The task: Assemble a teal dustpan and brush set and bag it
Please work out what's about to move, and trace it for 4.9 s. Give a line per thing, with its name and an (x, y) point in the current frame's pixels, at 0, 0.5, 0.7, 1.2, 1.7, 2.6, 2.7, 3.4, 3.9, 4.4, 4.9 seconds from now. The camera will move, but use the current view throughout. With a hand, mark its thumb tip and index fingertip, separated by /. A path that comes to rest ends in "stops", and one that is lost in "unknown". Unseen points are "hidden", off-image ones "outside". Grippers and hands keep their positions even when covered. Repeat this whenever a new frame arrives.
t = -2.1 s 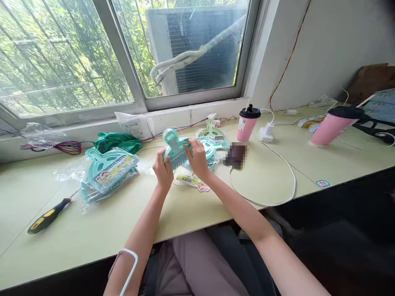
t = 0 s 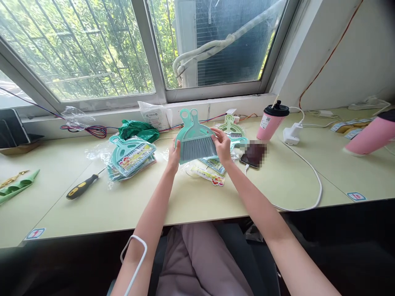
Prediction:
teal dustpan: (193, 139) (198, 141) (199, 140) (199, 142) (198, 140) (209, 147) (209, 147) (172, 141) (172, 140) (176, 141) (197, 141)
teal hand brush: (197, 139) (199, 142) (199, 142) (199, 143) (198, 141) (209, 148) (209, 149) (173, 140) (173, 140) (176, 141) (197, 140)
colorful paper label card: (209, 175) (209, 175) (209, 175) (209, 175) (209, 175) (209, 175) (209, 175) (209, 175) (209, 178) (197, 158) (203, 148)
left hand: (179, 139)/(182, 136) (190, 145)/(190, 141) (189, 144)/(191, 146) (190, 143)/(190, 146) (190, 143)/(189, 146) (200, 148)/(199, 151) (201, 149)/(199, 152) (163, 141)/(162, 141) (162, 141)/(161, 140) (167, 142)/(165, 140) (193, 145)/(190, 143)
right hand: (212, 134)/(210, 129) (209, 136)/(210, 133) (209, 136)/(214, 145) (207, 137)/(213, 146) (208, 136)/(212, 144) (210, 131)/(211, 139) (210, 132)/(212, 140) (201, 152)/(197, 149) (202, 176)/(203, 169) (196, 154)/(200, 156) (201, 141)/(207, 147)

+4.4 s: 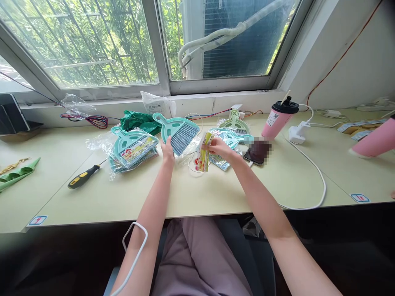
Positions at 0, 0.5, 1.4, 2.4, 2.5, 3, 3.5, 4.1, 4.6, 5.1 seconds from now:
teal dustpan: (179, 134) (202, 135) (194, 132) (206, 129) (212, 126) (212, 128) (201, 140) (198, 146) (199, 140) (200, 139)
teal hand brush: (180, 134) (202, 134) (194, 132) (205, 128) (211, 125) (212, 127) (200, 140) (197, 145) (199, 140) (200, 138)
colorful paper label card: (203, 152) (209, 142) (200, 139) (209, 134) (215, 130) (218, 131) (209, 143) (206, 147) (204, 143) (206, 141)
clear plastic bag: (182, 157) (182, 157) (182, 157) (182, 157) (182, 157) (175, 143) (169, 141) (164, 118) (169, 124) (177, 126)
left hand: (170, 135)/(168, 133) (197, 139)/(194, 137) (192, 139)/(183, 131) (186, 138)/(189, 138) (193, 147)/(188, 142) (180, 146)/(182, 143) (172, 144)/(174, 144) (168, 137)/(172, 136) (172, 137)/(175, 136) (171, 136)/(175, 133)
right hand: (200, 148)/(204, 150) (206, 135)/(211, 142) unknown

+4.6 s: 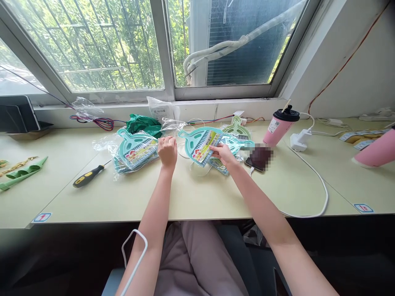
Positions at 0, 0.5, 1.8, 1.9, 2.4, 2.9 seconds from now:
teal dustpan: (202, 145) (203, 143) (210, 131) (210, 131) (207, 134) (207, 135)
teal hand brush: (201, 144) (202, 142) (210, 131) (210, 131) (207, 133) (207, 134)
colorful paper label card: (207, 147) (209, 146) (213, 140) (212, 140) (212, 141) (211, 143)
clear plastic bag: (174, 128) (181, 131) (198, 117) (197, 117) (192, 116) (191, 115)
left hand: (175, 141)/(179, 140) (174, 139)/(178, 137) (199, 146)/(193, 132) (199, 145)/(192, 132) (198, 144)/(188, 130) (201, 148)/(188, 130)
right hand: (208, 147)/(209, 145) (211, 146)/(211, 145) (213, 142)/(217, 140) stops

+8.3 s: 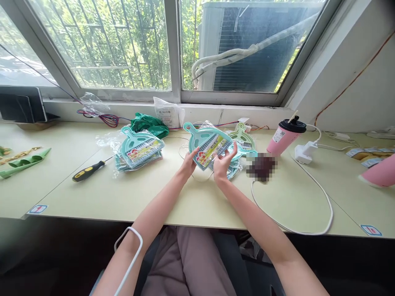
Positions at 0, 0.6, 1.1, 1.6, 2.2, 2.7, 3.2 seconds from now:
teal dustpan: (208, 144) (209, 145) (192, 139) (191, 141) (201, 147) (201, 146) (212, 140)
teal hand brush: (207, 142) (208, 143) (191, 139) (190, 140) (201, 145) (200, 144) (213, 137)
colorful paper label card: (212, 150) (214, 151) (196, 145) (194, 146) (203, 154) (203, 153) (212, 144)
clear plastic bag: (208, 143) (209, 145) (194, 142) (193, 142) (202, 147) (202, 146) (212, 140)
left hand: (200, 146)/(202, 147) (208, 158)/(205, 152) (188, 151)/(187, 143) (184, 153)/(182, 149) (193, 158)/(193, 153) (195, 160)/(196, 153) (206, 157)/(198, 137)

